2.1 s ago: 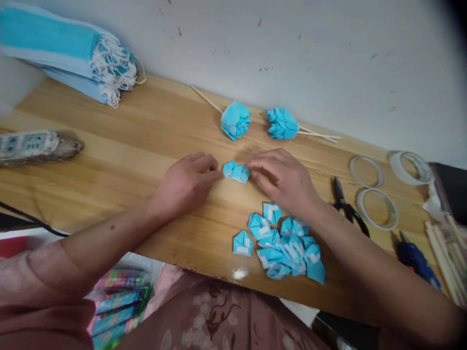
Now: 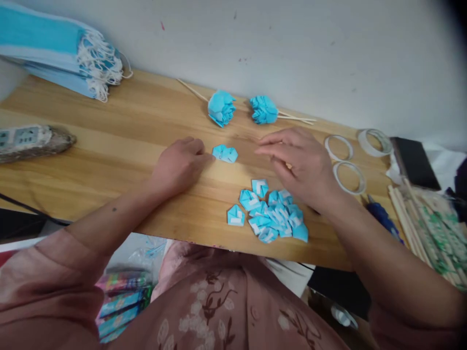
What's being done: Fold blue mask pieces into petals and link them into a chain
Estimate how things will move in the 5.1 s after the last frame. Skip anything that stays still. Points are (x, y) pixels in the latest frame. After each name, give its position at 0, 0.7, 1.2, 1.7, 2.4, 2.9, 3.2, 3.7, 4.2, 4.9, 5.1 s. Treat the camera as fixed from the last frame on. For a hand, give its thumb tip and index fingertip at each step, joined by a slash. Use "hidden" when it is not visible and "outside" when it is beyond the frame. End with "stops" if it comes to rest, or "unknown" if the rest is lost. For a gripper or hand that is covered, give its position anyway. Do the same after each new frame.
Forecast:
folded blue mask petal: (260, 188) (257, 185) (264, 173) (268, 152) (265, 159) (261, 149) (258, 158) (255, 161) (254, 153) (248, 149) (247, 150)
left hand: (208, 159)/(211, 162) (199, 150)/(207, 155) (199, 152)/(208, 157) (199, 153)/(207, 158) (259, 157)/(251, 164) (262, 157)/(244, 164) (259, 166)/(247, 169) (257, 161)/(247, 167) (252, 159)/(238, 162) stops
right hand: (271, 156)/(248, 156) (265, 181)/(262, 181) (271, 175)/(274, 175) (271, 154)/(265, 146) (275, 153)/(268, 129) (267, 156)/(263, 133) (264, 159)/(263, 136) (260, 160)/(256, 137) (266, 142)/(257, 128) (261, 155)/(255, 155) (258, 156)/(253, 156)

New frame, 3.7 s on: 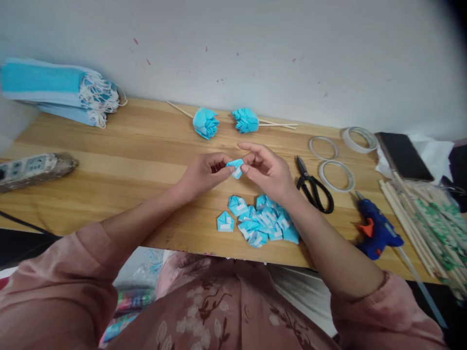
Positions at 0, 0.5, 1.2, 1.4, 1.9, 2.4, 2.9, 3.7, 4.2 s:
folded blue mask petal: (236, 168) (232, 161) (227, 158) (227, 159) (229, 161) stops
left hand: (237, 168)/(231, 174) (233, 167)/(221, 171) (231, 164)/(223, 169) (231, 165)/(224, 170) (229, 168)/(224, 173) (230, 168)/(223, 175) (231, 167)/(223, 173) stops
right hand: (240, 167)/(236, 147) (241, 151)/(234, 139) (241, 162)/(236, 163) (239, 164)/(235, 164) (237, 166)/(236, 169) (237, 166)/(236, 171) (239, 166)/(234, 170) (239, 165)/(234, 170) (240, 161)/(240, 144)

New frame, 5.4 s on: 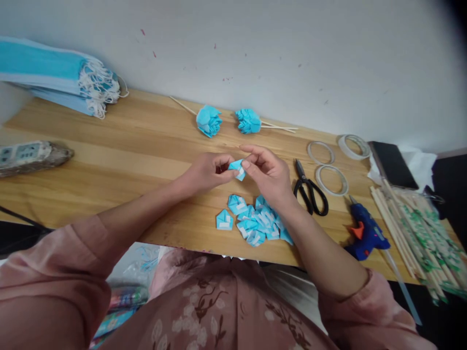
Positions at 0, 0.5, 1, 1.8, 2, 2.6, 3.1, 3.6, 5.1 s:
folded blue mask petal: (237, 169) (238, 164) (231, 157) (232, 160) (231, 160) (232, 160) (233, 161) (235, 159) (249, 159)
left hand: (239, 173)/(228, 177) (241, 174)/(232, 175) (236, 166)/(229, 169) (243, 170)/(229, 172) (243, 170)/(230, 172) (243, 169)/(227, 174) (244, 169)/(228, 174) (241, 169)/(228, 172) (243, 163)/(234, 163)
right hand: (241, 162)/(240, 149) (249, 157)/(248, 144) (242, 161)/(238, 161) (242, 163)/(238, 166) (242, 163)/(238, 166) (241, 163)/(237, 166) (242, 162)/(238, 167) (251, 156)/(247, 160) (253, 166)/(255, 168)

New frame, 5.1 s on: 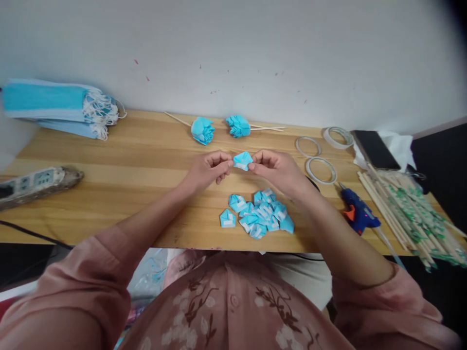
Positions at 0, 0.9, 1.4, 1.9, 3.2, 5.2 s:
folded blue mask petal: (243, 160) (239, 162) (239, 165) (239, 165) (234, 157) (231, 166)
left hand: (238, 165)/(231, 166) (241, 169)/(233, 172) (240, 172)/(235, 173) (242, 173)/(233, 174) (230, 163)/(223, 165) unknown
right hand: (247, 167)/(250, 168) (246, 169)/(242, 170) (243, 172)/(240, 175) (244, 173)/(240, 177) (255, 278)/(260, 288) (230, 159)/(239, 162)

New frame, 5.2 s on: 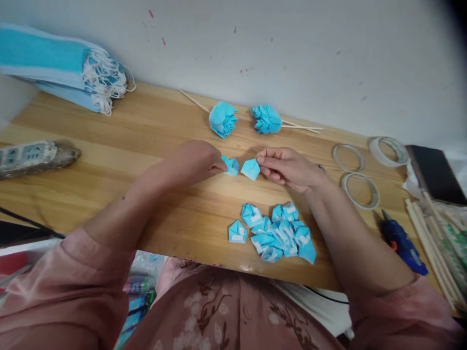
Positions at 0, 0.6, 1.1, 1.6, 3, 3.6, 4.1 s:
right hand: (251, 160)/(261, 166) (244, 161)/(252, 167) (246, 161)/(251, 168) (248, 160)/(251, 168) (250, 158)/(250, 168) (255, 170)/(237, 167) (269, 162)/(250, 159)

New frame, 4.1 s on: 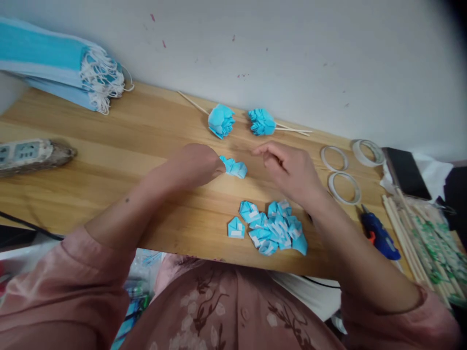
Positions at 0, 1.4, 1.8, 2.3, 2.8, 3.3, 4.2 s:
left hand: (219, 169)/(210, 178) (222, 175)/(222, 177) (223, 176)/(223, 178) (207, 158)/(210, 164) (207, 163)/(207, 173) (205, 164)/(205, 173) (210, 163)/(212, 170)
right hand: (265, 162)/(247, 159) (254, 170)/(232, 166) (248, 168)/(230, 166) (259, 163)/(235, 159) (242, 161)/(221, 160) (239, 160)/(221, 158) (294, 170)/(262, 171)

